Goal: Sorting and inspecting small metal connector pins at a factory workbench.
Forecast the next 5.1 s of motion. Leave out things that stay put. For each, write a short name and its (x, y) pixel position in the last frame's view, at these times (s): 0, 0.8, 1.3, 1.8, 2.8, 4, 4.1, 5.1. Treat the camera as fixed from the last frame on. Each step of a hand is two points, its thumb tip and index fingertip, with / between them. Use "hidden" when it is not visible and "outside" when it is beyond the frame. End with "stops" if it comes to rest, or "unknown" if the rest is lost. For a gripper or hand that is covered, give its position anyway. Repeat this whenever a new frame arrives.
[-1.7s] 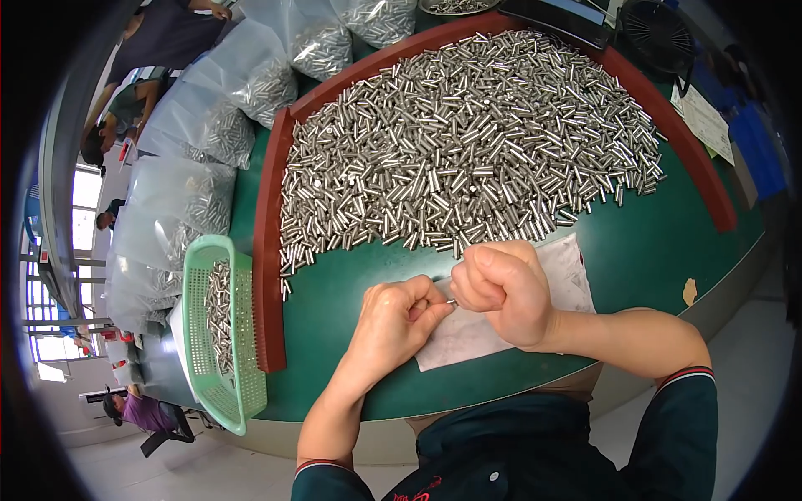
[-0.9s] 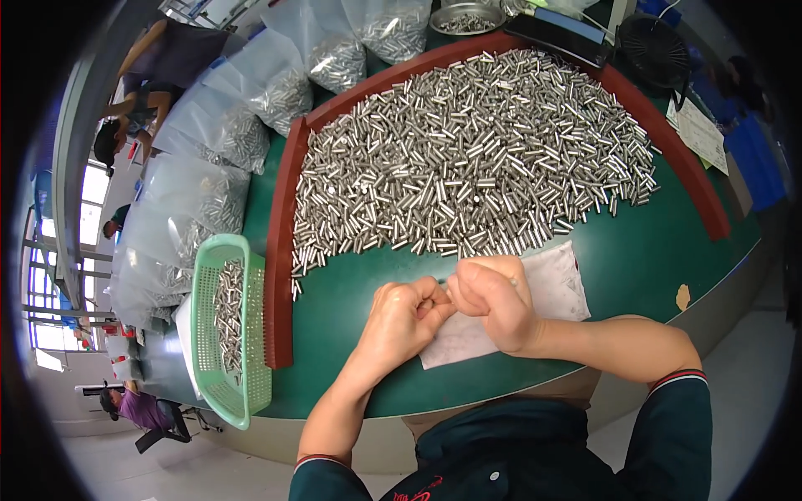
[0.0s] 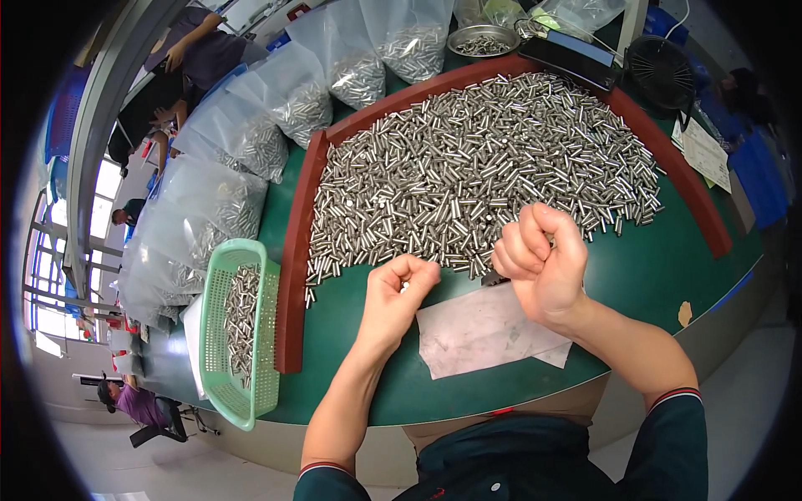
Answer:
dark flat metal scraper: (493, 279) (492, 284) (478, 307) hidden hidden (466, 316) (466, 317) (473, 311)
small silver pin: (405, 286) (451, 316) (460, 314) (461, 315) (454, 303) hidden hidden (459, 316)
left hand: (431, 271)/(429, 279) (449, 320)/(438, 313) (449, 323)/(440, 320) (449, 323)/(441, 320) (445, 313)/(438, 310) (431, 273)/(421, 271) (430, 273)/(421, 271) (445, 322)/(441, 321)
right hand: (532, 208)/(545, 255) (525, 216)/(539, 262) (494, 254)/(515, 295) unknown

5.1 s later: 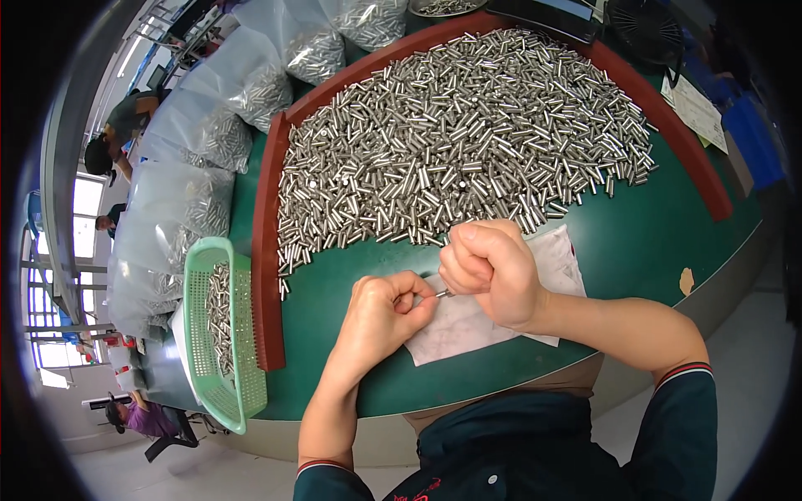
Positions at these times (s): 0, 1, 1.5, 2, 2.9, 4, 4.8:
small silver pin: (441, 294) (429, 281) (389, 247) (407, 262) (438, 287) hidden (384, 246)
left hand: (426, 302)/(422, 301) (419, 284)/(415, 286) (380, 251)/(393, 240) (397, 252)/(393, 243) (428, 293)/(424, 289) (431, 294)/(422, 297) (373, 245)/(388, 244)
right hand: (461, 231)/(492, 273) (447, 259)/(478, 293) (453, 249)/(486, 286) (456, 244)/(487, 281) (469, 232)/(498, 275) (441, 254)/(471, 294) (453, 243)/(482, 283)

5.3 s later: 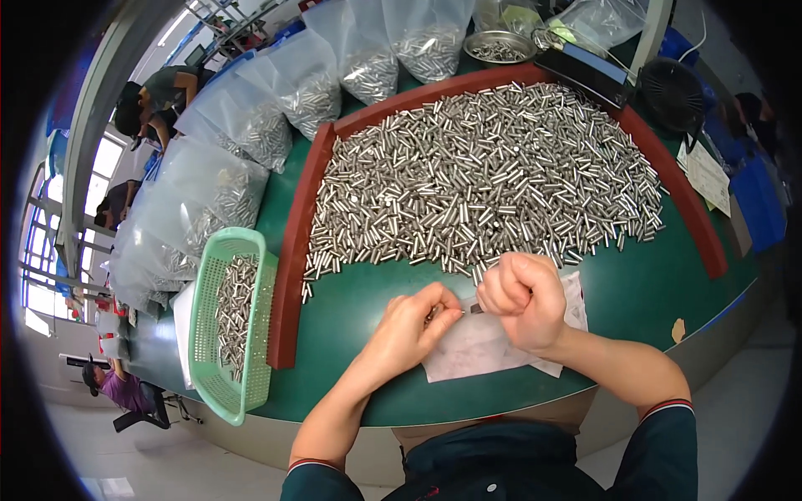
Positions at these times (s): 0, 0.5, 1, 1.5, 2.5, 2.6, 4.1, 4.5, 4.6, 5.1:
dark flat metal scraper: (476, 309) (474, 318) hidden hidden (467, 325) (468, 323) (468, 323) (468, 325) (468, 325) hidden
left hand: (456, 311)/(447, 312) (457, 324)/(446, 319) (456, 327)/(443, 323) (458, 323)/(444, 320) (301, 245)/(315, 242) (221, 264)/(225, 257) (430, 280)/(431, 273) (430, 273)/(432, 264) stops
right hand: (509, 259)/(524, 302) (499, 270)/(513, 312) (495, 277)/(512, 317) (481, 294)/(501, 329) (492, 280)/(509, 320) (492, 279)/(509, 319) (492, 278)/(510, 315) (490, 280)/(509, 317) (489, 280)/(509, 316) (586, 218)/(588, 271)

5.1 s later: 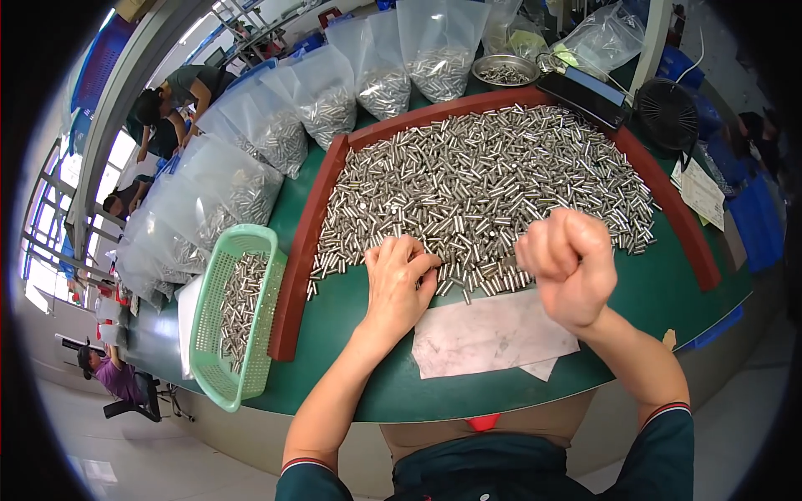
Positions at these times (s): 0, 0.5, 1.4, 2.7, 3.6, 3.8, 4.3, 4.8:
left hand: (430, 273)/(432, 265) (433, 269)/(437, 262) (485, 96)/(483, 92) (435, 194)/(430, 187) (409, 292)/(413, 284) (411, 291)/(409, 281) (412, 291)/(413, 280) (414, 285)/(416, 276)
right hand: (565, 219)/(570, 269) (565, 271)/(584, 277) (545, 342)/(576, 333) (565, 309)/(591, 305) (518, 248)/(534, 288) (522, 246)/(534, 288) (515, 252)/(531, 292) (513, 253)/(529, 294)

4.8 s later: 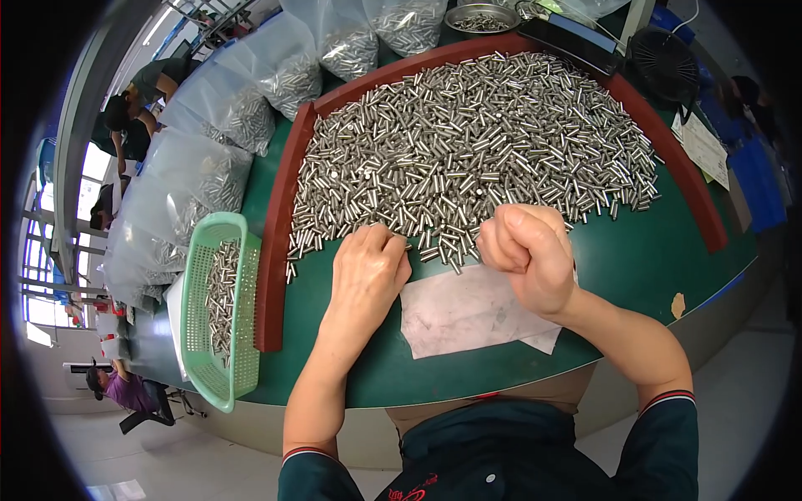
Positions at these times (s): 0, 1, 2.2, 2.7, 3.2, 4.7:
small bunch of silver pins: (409, 244) (440, 294) (450, 297) stops
left hand: (395, 256)/(397, 246) (430, 309)/(433, 290) (439, 312)/(442, 294) (440, 312)/(443, 295) (444, 313)/(443, 294) (440, 287)/(437, 282)
right hand: (503, 214)/(524, 260) (485, 238)/(509, 282) (475, 221)/(499, 270) (475, 222)/(499, 270) unknown

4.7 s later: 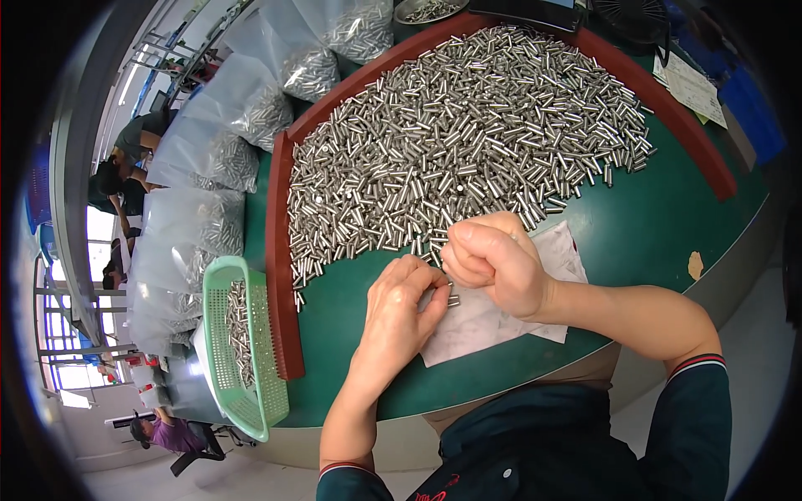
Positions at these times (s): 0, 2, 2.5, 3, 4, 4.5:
left hand: (440, 292)/(436, 287) (390, 258)/(411, 252) (393, 265)/(407, 257) (441, 313)/(433, 299) (440, 306)/(433, 298) (442, 305)/(433, 299)
right hand: (456, 230)/(492, 271) (476, 205)/(504, 254) (477, 207)/(506, 255) (460, 229)/(494, 275) (455, 230)/(489, 272) (453, 237)/(490, 276)

